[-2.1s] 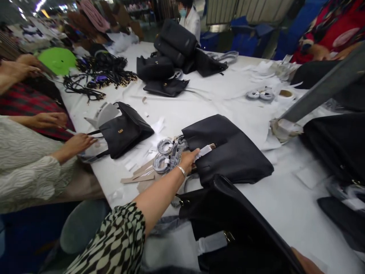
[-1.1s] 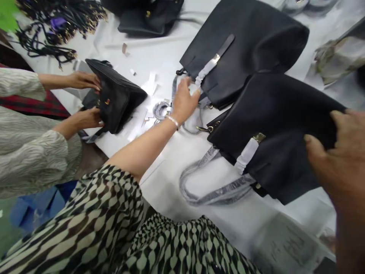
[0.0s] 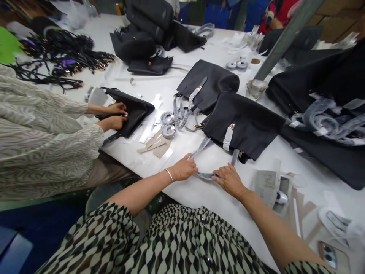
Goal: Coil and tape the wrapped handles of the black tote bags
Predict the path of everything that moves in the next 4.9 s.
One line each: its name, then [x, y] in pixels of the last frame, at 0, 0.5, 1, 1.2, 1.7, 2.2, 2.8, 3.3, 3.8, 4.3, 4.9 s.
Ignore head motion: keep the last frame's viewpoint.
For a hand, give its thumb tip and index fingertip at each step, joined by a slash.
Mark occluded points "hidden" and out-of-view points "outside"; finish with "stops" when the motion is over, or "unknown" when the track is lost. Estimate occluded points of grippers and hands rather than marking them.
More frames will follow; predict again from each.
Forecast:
coiled plastic-wrapped strap: [168, 131] [168, 131] [168, 131] [168, 131] [168, 131] [196, 139] [202, 171] [204, 172] [208, 173] stops
left hand: [194, 171]/[193, 173] [188, 176]/[194, 171] [195, 181]/[196, 180] [190, 184]/[195, 182] [191, 183]/[193, 179] [192, 184]/[197, 178] [195, 190]/[201, 186] [203, 190]/[205, 186] [209, 191]/[215, 185] [210, 192]/[216, 186] [209, 191]/[210, 192]
right hand: [214, 176]/[214, 175] [209, 182]/[210, 185] [222, 188]/[214, 183] [204, 168]/[201, 165] [170, 128]/[170, 130] [193, 149]/[193, 142] [206, 180]/[201, 172] [238, 176]/[238, 171] [250, 159]/[250, 159] [226, 164]/[233, 162] [223, 179]/[224, 177]

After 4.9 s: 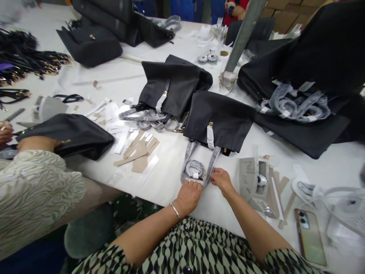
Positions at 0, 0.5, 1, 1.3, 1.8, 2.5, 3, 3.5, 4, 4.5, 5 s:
coiled plastic-wrapped strap: [194, 170] [196, 171] [195, 172] [192, 177] [192, 179] [193, 177] [193, 179] stops
left hand: [197, 190]/[199, 191] [198, 194]/[202, 183] [190, 193]/[193, 183] [185, 191]/[188, 188] [182, 190]/[186, 187] [190, 193]/[194, 187] [192, 193]/[195, 185] [191, 191]/[195, 186] stops
right hand: [209, 175]/[210, 172] [220, 159]/[219, 158] [203, 178]/[199, 174] [199, 185]/[194, 181] [196, 188]/[194, 186] [195, 190]/[192, 183] [197, 193]/[194, 185] [285, 210]/[281, 206] [266, 198]/[268, 197] [267, 198]/[266, 196] [270, 200]/[275, 193]

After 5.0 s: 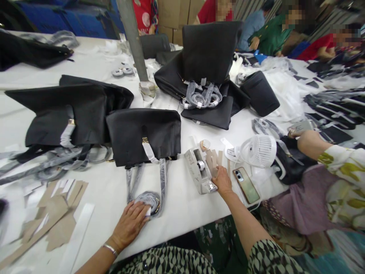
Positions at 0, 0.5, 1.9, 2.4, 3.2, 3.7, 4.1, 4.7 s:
coiled plastic-wrapped strap: [148, 202] [149, 202] [149, 204] [143, 208] [147, 208] [146, 203] stops
brown cardboard strip: hidden hidden [174, 246] [156, 234] [142, 233] [142, 233] [142, 233] [145, 230]
left hand: [147, 216]/[150, 206] [147, 216]/[150, 206] [144, 221]/[144, 210] [136, 223]/[141, 210] [141, 224]/[143, 212] [143, 220]/[145, 210] [142, 220]/[143, 210] [142, 219]/[146, 206]
right hand: [216, 177]/[217, 168] [221, 175]/[222, 168] [168, 236]/[166, 236] [146, 219]/[146, 216] [150, 218]/[154, 208] [147, 208]/[145, 206] [150, 209]/[147, 209] [146, 237]/[151, 232]

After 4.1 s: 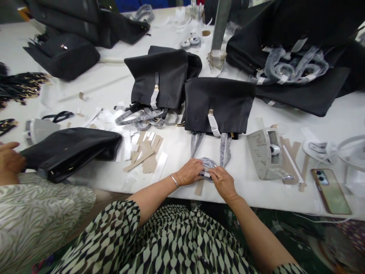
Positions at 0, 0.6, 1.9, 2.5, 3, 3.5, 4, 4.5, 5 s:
brown cardboard strip: [199, 187] [203, 187] [207, 187] [207, 180] [209, 171] [206, 166] [207, 168] stops
left hand: [204, 178]/[204, 171] [203, 177]/[207, 169] [202, 177]/[207, 170] [206, 181]/[208, 171] [209, 179]/[208, 170] [206, 181]/[205, 173] [209, 189]/[209, 189] [209, 183]/[210, 182] [209, 178]/[208, 176]
right hand: [212, 172]/[207, 171] [206, 192]/[208, 190] [207, 184]/[208, 187] [210, 177]/[208, 180] [214, 172]/[209, 169] [210, 166]/[211, 169] stops

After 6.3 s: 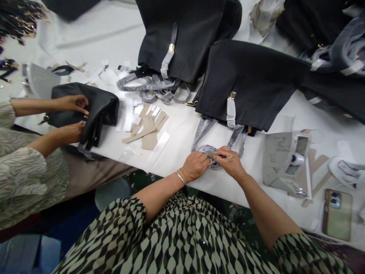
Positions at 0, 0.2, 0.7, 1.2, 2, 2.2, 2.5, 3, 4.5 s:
brown cardboard strip: [211, 157] [211, 157] [210, 163] [208, 163] [207, 165] [209, 164] [208, 164] hidden [210, 165]
right hand: [216, 155]/[213, 157] [215, 156]/[213, 158] [215, 163]/[211, 163] [213, 167]/[209, 166] [210, 173]/[207, 168] [210, 169]/[209, 167] [211, 168]/[210, 159] [211, 167]/[211, 163] unknown

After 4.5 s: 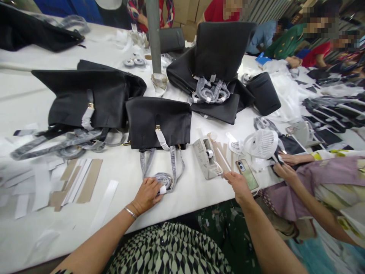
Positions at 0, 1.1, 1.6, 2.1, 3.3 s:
brown cardboard strip: [163, 190] [161, 185] [163, 183] [164, 182] [161, 179]
left hand: [161, 194]/[162, 186] [164, 189]/[161, 186] [164, 188]/[162, 186] [166, 186]/[164, 186] [161, 184]/[163, 182]

